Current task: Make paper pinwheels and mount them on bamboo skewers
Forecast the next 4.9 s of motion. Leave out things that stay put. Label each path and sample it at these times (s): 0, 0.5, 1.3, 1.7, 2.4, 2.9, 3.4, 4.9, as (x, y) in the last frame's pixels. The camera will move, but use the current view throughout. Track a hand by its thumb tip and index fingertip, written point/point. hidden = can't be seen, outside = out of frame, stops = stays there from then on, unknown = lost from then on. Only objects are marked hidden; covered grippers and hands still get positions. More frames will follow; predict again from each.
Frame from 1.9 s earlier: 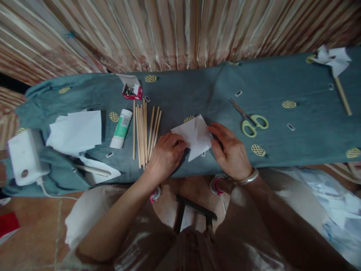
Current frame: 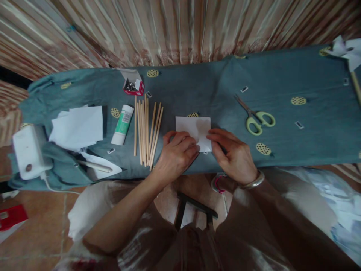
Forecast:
left hand: (198, 152)/(198, 150) (195, 153)/(196, 153) (195, 158)/(199, 154) (195, 156)/(198, 154) (195, 156)/(197, 152) (196, 156)/(197, 153) (195, 155)/(197, 154) (190, 149)/(192, 143)
right hand: (214, 143)/(204, 139) (210, 152)/(204, 147) (200, 144)/(198, 147) (200, 143)/(198, 147) (199, 143)/(197, 146) (197, 143)/(198, 144) (198, 144)/(195, 144) (215, 135)/(204, 126)

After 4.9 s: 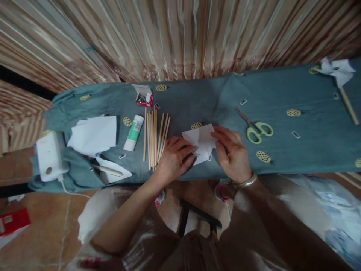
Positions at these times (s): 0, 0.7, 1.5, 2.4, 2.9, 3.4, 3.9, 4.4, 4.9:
white paper square with pinwheel cuts: (201, 143) (199, 143) (197, 144) (199, 147) (196, 147) (196, 150) (195, 150) (196, 148) (194, 159)
green and white glue tube: (134, 132) (134, 127) (225, 128) (215, 136) (211, 137) (208, 141) (210, 140) (228, 126) (208, 135)
white glue cap: (129, 147) (149, 149) (178, 153) hidden hidden hidden hidden hidden (184, 148)
left hand: (196, 156)/(197, 150) (136, 135)/(133, 130) (193, 152)/(193, 143) (189, 153)/(194, 151) (195, 155)/(198, 154) (196, 154)/(198, 154) (195, 154)/(198, 155) (190, 152)/(196, 140) (194, 151)/(193, 133)
right hand: (219, 143)/(209, 135) (213, 135)/(206, 127) (225, 126)/(218, 133) (203, 146)/(204, 139) (202, 149)/(202, 140) (200, 150)/(198, 142) (202, 148)/(201, 139) (217, 130)/(218, 128) (202, 141)/(203, 137)

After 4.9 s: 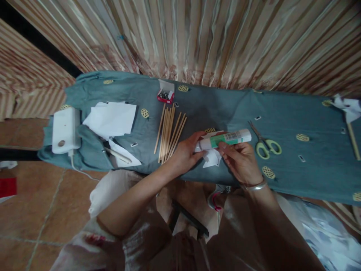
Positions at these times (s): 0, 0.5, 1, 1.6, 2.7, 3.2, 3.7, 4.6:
white paper square with pinwheel cuts: (212, 157) (212, 157) (212, 157) (212, 147) (215, 143) stops
green and white glue tube: (226, 139) (224, 140) (213, 140) (151, 125) (147, 126) stops
white glue cap: (198, 148) (199, 147) hidden hidden (138, 136) stops
left hand: (207, 153)/(209, 135) (205, 152)/(209, 133) (204, 152)/(206, 137) (155, 136)/(153, 124) (208, 150)/(207, 151) (207, 149)/(205, 151) stops
right hand: (220, 143)/(220, 141) (215, 146)/(215, 139) (204, 146)/(204, 143) (227, 148)/(221, 143) (226, 157)/(214, 152) (225, 157)/(214, 152) (226, 158)/(215, 152) (224, 157)/(214, 149)

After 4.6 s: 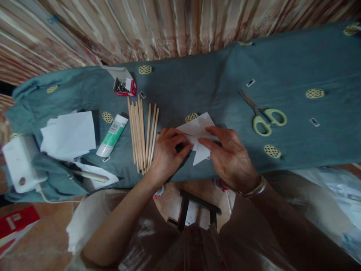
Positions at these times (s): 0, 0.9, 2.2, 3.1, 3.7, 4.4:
white paper square with pinwheel cuts: (197, 136) (197, 137) (198, 143) (196, 145) stops
left hand: (191, 144)/(188, 147) (191, 145)/(188, 147) (200, 164)/(198, 155) (195, 164)/(196, 162) (195, 165)/(200, 160) (194, 164)/(198, 159)
right hand: (212, 149)/(199, 141) (217, 145)/(200, 135) (210, 152)/(215, 141) (204, 155)/(203, 156) (202, 152)/(201, 155) (201, 151)/(200, 154)

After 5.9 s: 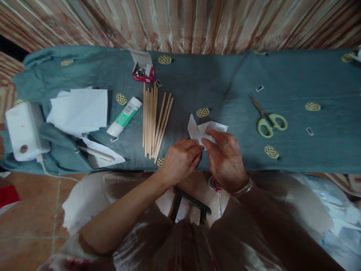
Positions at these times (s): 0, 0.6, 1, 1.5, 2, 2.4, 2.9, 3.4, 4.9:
white paper square with pinwheel cuts: (201, 134) (202, 134) (208, 136) (210, 136) (209, 136) (209, 135) (207, 134) (205, 136) (204, 137)
left hand: (200, 153)/(204, 151) (201, 153)/(202, 151) (201, 151)/(201, 150) (199, 148)/(203, 142) (200, 147)/(204, 143) (209, 156)/(209, 150) (210, 157)/(210, 151) (204, 156)/(206, 149) (204, 155)/(206, 150)
right hand: (208, 149)/(197, 142) (207, 146)/(198, 143) (226, 133)/(220, 123) (224, 139)/(215, 135) (219, 126)/(214, 118) (227, 128)/(221, 123) (220, 129)/(216, 123) (214, 134)/(206, 133) (212, 138)/(203, 137)

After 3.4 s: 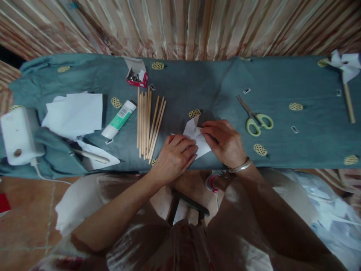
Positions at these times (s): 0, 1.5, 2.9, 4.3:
left hand: (197, 155)/(198, 149) (196, 155)/(198, 150) (196, 154)/(200, 147) (199, 163)/(196, 154)
right hand: (206, 134)/(198, 133) (203, 138)/(196, 137) (204, 138)/(196, 137) (216, 140)/(206, 130)

